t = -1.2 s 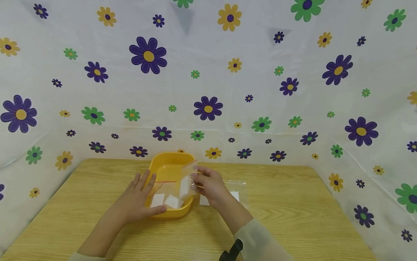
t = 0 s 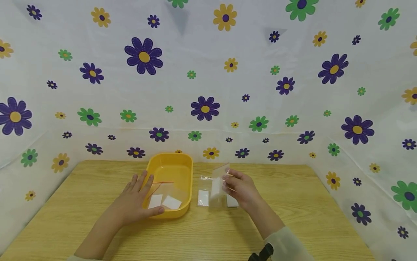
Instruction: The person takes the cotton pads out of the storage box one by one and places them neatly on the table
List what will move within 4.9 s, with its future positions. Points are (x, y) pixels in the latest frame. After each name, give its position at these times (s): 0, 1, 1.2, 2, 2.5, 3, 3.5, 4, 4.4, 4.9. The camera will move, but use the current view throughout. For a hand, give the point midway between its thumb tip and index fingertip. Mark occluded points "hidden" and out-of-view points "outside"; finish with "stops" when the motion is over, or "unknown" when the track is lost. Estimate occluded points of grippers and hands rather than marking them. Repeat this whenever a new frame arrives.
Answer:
cotton pad in clear zip bag: (218, 186) (241, 188) (244, 189) (253, 193) (256, 195) (257, 197) (257, 197) (254, 196) (253, 196) (251, 198)
right hand: (217, 171) (239, 174) (242, 175) (251, 180) (255, 184) (257, 186) (258, 187) (256, 183) (249, 180) (241, 188)

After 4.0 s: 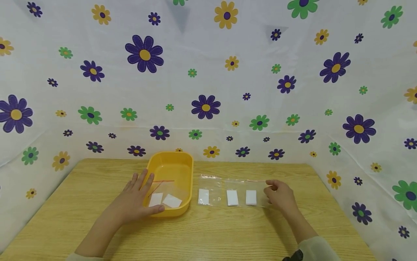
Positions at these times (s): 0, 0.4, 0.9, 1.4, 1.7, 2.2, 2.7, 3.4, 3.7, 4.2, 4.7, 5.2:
right hand: (256, 182) (250, 179) (241, 187) (238, 182) (213, 173) (183, 168) (168, 171) (168, 174) (166, 174) (161, 179) (158, 181) (156, 179)

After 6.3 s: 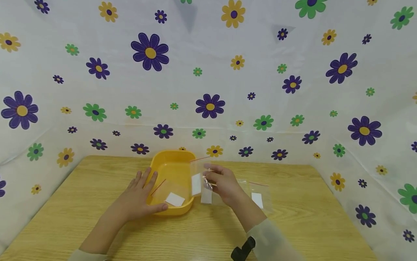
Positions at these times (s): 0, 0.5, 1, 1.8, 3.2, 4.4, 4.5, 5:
cotton pad in clear zip bag: (199, 181) (220, 181) (239, 179) (264, 187) (282, 199) (283, 202) stops
right hand: (198, 167) (218, 168) (238, 167) (261, 174) (276, 187) (281, 192) stops

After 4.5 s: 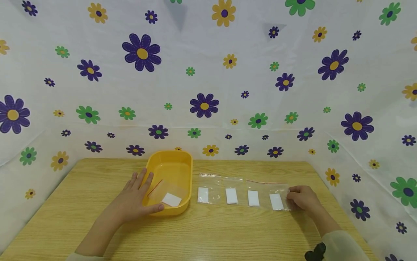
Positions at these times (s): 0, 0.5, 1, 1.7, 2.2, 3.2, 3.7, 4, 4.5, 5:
right hand: (277, 189) (279, 189) (268, 179) (228, 171) (200, 170) (163, 174) (157, 177) (156, 179) (155, 180) (154, 182)

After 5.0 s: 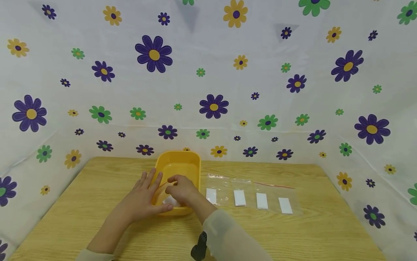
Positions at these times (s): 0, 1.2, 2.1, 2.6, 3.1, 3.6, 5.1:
cotton pad in clear zip bag: (171, 200) (164, 196) (179, 189) (189, 188) (201, 185) (220, 186) (276, 189)
right hand: (163, 182) (167, 179) (176, 176) (188, 174) (202, 172) (218, 173) (272, 177)

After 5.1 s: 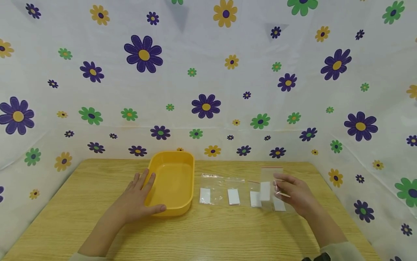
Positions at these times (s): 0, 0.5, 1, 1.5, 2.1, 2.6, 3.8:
cotton pad in clear zip bag: (269, 188) (281, 188) (290, 190) (297, 192) (303, 198) (307, 201) (306, 203)
right hand: (265, 175) (275, 175) (284, 176) (289, 179) (295, 182) (302, 185) (301, 186)

